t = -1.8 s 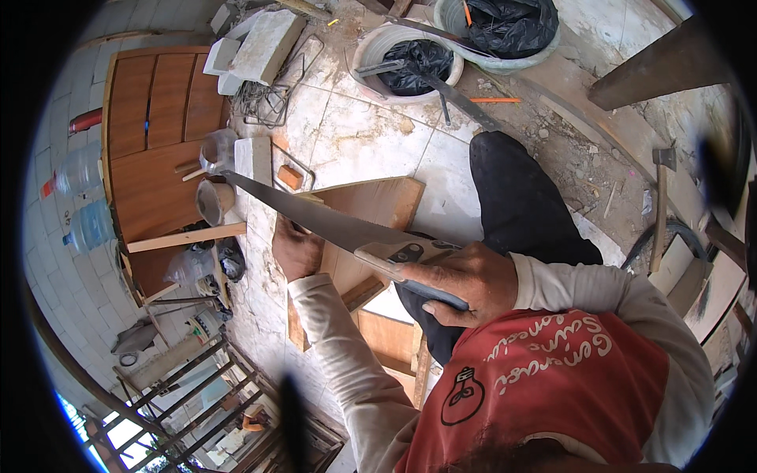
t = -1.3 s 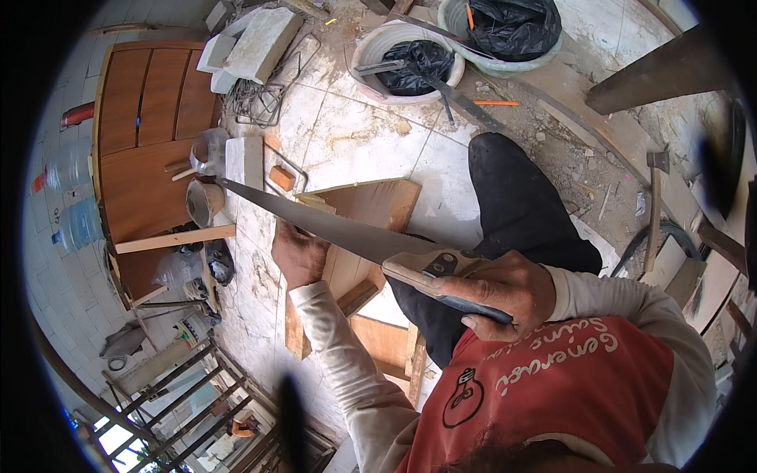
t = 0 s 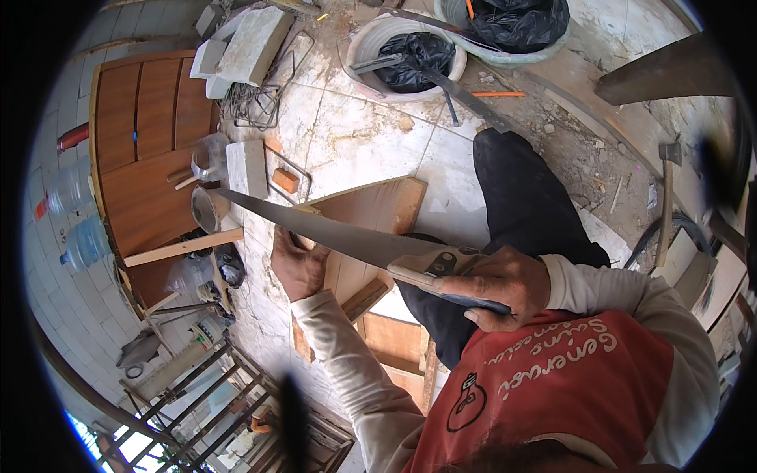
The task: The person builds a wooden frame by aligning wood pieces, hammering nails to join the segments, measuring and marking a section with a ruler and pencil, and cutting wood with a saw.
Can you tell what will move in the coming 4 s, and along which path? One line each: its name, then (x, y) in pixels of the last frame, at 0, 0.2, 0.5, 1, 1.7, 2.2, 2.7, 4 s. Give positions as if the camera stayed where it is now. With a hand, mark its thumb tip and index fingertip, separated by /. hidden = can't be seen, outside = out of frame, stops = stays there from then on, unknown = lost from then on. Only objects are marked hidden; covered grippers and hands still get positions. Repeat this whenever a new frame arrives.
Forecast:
hand saw: (376, 250) (349, 239) (388, 253) (360, 240) (355, 237) (342, 232) (362, 232) (352, 225)
curved wooden frame with plywood panel: (352, 263) (353, 266) (352, 263) (350, 266) (341, 261) (336, 258) stops
left hand: (334, 226)/(304, 218) (340, 228)/(306, 218) (336, 228)/(304, 217) (326, 223)/(298, 215) (317, 219)/(289, 208) stops
right hand: (471, 310)/(435, 282) (436, 299)/(398, 272) (488, 315)/(455, 291) (455, 305)/(412, 275) (458, 298)/(422, 272) (448, 293)/(405, 267) (446, 295)/(406, 266) (446, 286)/(403, 260)

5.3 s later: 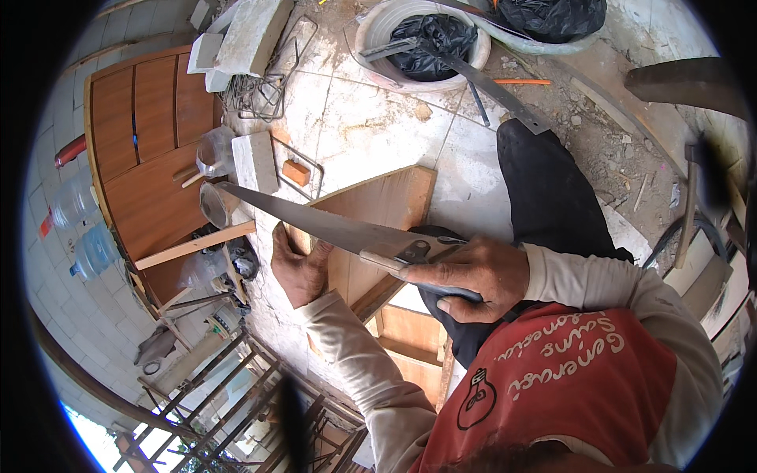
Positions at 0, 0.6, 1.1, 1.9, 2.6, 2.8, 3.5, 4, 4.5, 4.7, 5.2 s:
hand saw: (355, 238) (319, 226) (431, 49) (449, 52) stops
curved wooden frame with plywood panel: (357, 258) (356, 244) (374, 247) (390, 269) (405, 264) (405, 263) (386, 272) (386, 272) (386, 272) (396, 263) (396, 246)
ball-peen hammer with wooden handle: hidden hidden hidden hidden hidden hidden (461, 349) (478, 317) (390, 411) (471, 256) (592, 169)
left hand: (336, 231)/(298, 217) (341, 233)/(302, 220) (379, 245)/(322, 237) (393, 299)/(324, 276) (423, 286)/(351, 257) (422, 286)/(354, 261) (403, 349)/(406, 344) (479, 308)/(480, 313) (401, 394)/(374, 396) (452, 317)/(369, 320) (405, 260)/(354, 249)
right hand: (459, 295)/(416, 270) (403, 283)/(359, 250) (483, 129)/(453, 94) (608, 172)/(614, 155) (587, 172)/(584, 157) (559, 184)/(555, 162) (608, 146)/(603, 135) (538, 221)/(527, 209) (464, 375)/(420, 366) (513, 312)/(495, 259) (581, 193)/(566, 198)

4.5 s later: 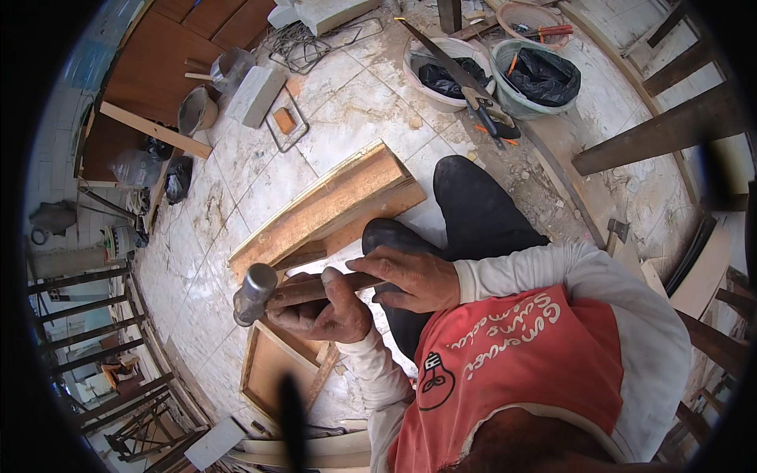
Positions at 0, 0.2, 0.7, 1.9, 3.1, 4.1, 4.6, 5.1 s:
curved wooden frame with plywood panel: (328, 213) (341, 210) (337, 212) (326, 211) (305, 204) (327, 205) (329, 206) (337, 197)
ball-peen hammer with wooden handle: (305, 290) (458, 136) (535, 152) (470, 176) (439, 265) (445, 208) (441, 208) (444, 220)
left hand: (328, 272)/(284, 285) (409, 210)/(348, 167) (369, 184)/(339, 149) (360, 175)/(331, 141) (362, 176)/(360, 156) (336, 181)/(324, 146) (338, 178)/(328, 145) (340, 179)/(334, 142)
right hand: (384, 307)/(353, 261) (470, 202)/(468, 154) (527, 154)/(514, 163) (491, 208)/(493, 196) (375, 177)/(359, 157) (440, 210)/(444, 216) (438, 206)/(439, 211) (442, 227)/(445, 231)

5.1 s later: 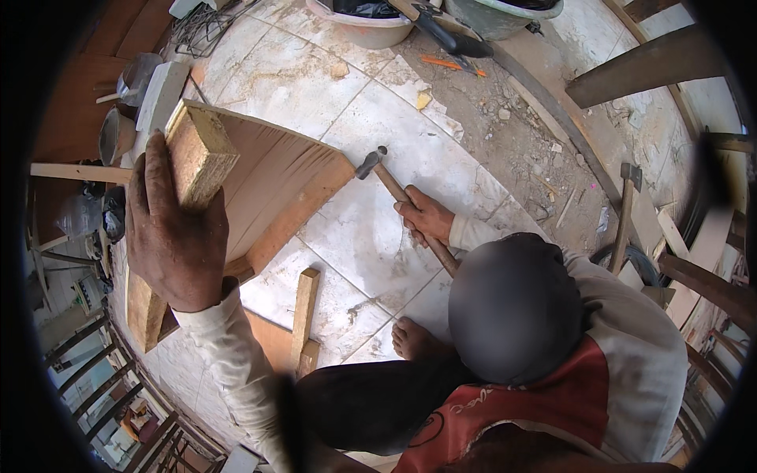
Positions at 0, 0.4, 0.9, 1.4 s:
curved wooden frame with plywood panel: (248, 195) (211, 255) (219, 268) (253, 179)
ball-peen hammer with wooden handle: (399, 195) (448, 205) (440, 257) (440, 257)
left hand: (199, 180)/(158, 126) (217, 206)/(187, 139) (247, 225)/(188, 207) (332, 299)/(296, 294)
right hand: (398, 205)/(404, 208) (481, 200)/(476, 180) (188, 207)/(152, 140) (232, 90)/(217, 51)

